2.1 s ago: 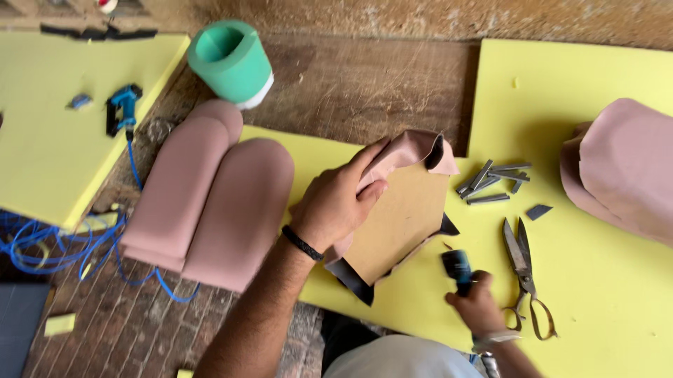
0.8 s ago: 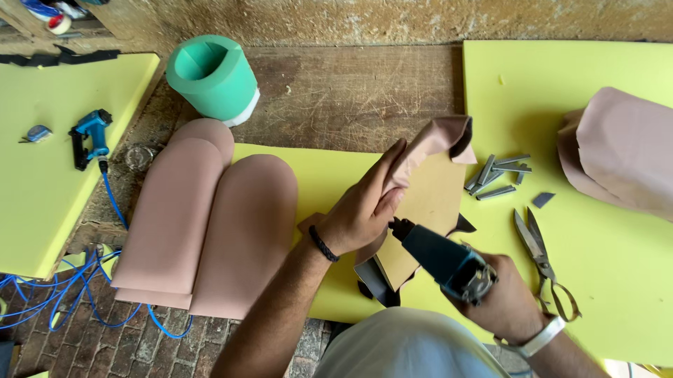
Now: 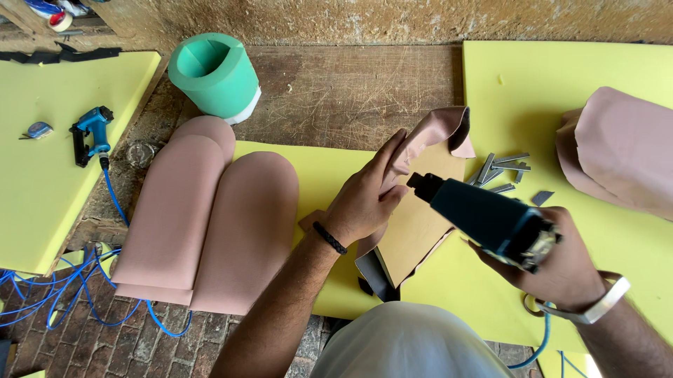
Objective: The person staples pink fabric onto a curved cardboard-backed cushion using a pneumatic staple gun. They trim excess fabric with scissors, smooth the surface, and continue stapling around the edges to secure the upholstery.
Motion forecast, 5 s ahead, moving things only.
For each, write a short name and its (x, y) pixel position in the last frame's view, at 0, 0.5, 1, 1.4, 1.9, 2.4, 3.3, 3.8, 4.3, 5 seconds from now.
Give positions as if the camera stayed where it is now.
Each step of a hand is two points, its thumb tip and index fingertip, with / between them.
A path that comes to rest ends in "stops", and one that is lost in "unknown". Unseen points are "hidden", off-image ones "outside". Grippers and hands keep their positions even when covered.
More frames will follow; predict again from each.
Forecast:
board-backed cushion with pink fabric: (415, 210) (421, 209) (422, 208) (431, 196) (424, 184) (423, 183) (436, 179) (436, 181) (439, 238) (445, 244)
blue pneumatic staple gun: (486, 220) (475, 207) (479, 218) (457, 245) (453, 231) (445, 230) (479, 223) (466, 222) (501, 239) (473, 288)
left hand: (405, 190)/(399, 127) (416, 192)/(406, 129) (402, 206)/(405, 142) (410, 188)/(400, 138) (405, 179)/(385, 137) (398, 214)/(384, 149) (416, 190)/(401, 146) (411, 195)/(396, 147) (367, 237)/(378, 196) (421, 184)/(447, 185)
right hand: (476, 255)/(481, 235) (472, 241)/(489, 226) (480, 252)/(499, 238) (461, 277)/(461, 245) (465, 258)/(458, 222) (461, 255)/(450, 212) (481, 255)/(489, 231) (468, 254)/(478, 235) (481, 268)/(487, 257) (460, 322)/(467, 312)

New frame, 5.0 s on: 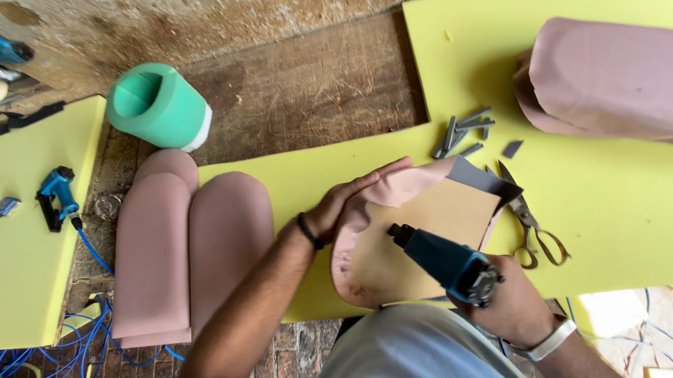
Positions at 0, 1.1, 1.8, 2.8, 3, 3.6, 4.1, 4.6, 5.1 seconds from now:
board-backed cushion with pink fabric: (415, 226) (407, 239) (388, 242) (390, 240) (385, 239) (390, 241) (395, 249) (398, 247) (400, 243)
blue pneumatic staple gun: (449, 265) (428, 243) (481, 219) (486, 227) (486, 227) (509, 217) (422, 231) (430, 237) (445, 228)
left hand: (376, 173)/(406, 164) (372, 241)/(365, 189) (330, 212)/(333, 187) (338, 217)/(336, 204) (338, 214)/(335, 197) (353, 224)/(340, 193) (368, 226)/(355, 196) (371, 223)/(367, 189) (375, 225)/(368, 189)
right hand: (451, 295)/(457, 282) (427, 273)/(436, 263) (471, 237)/(488, 210) (353, 218)/(347, 217) (393, 233)/(387, 222) (496, 242)/(512, 227) (425, 266)/(427, 251) (429, 272)/(445, 269) (436, 264)/(446, 255)

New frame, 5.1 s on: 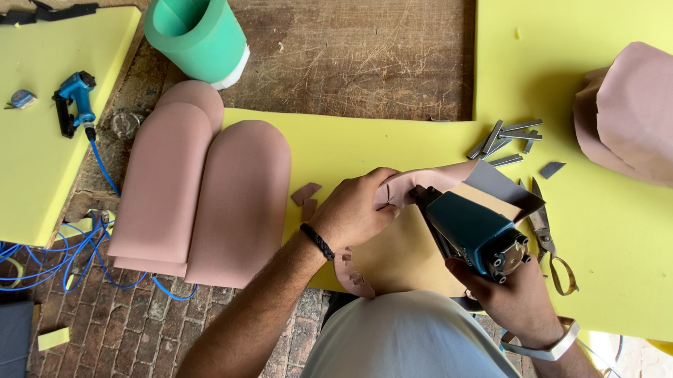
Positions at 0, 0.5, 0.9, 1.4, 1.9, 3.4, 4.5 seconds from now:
board-backed cushion with pink fabric: (419, 235) (426, 219) (429, 216) (387, 195) (392, 191) (391, 191) (393, 199)
blue pneumatic staple gun: (471, 231) (442, 268) (453, 259) (490, 243) (489, 231) (489, 231) (447, 182)
left hand: (398, 211)/(399, 174) (358, 175)/(390, 156) (381, 198)/(381, 164) (336, 170)/(336, 123) (351, 144)/(348, 117) (358, 170)/(352, 130) (368, 176)/(364, 128)
right hand: (448, 265)/(459, 258) (435, 297)/(448, 291) (441, 289)/(459, 287) (475, 263)/(495, 232) (386, 129)/(386, 167) (407, 205)/(408, 208) (436, 221)/(442, 203)

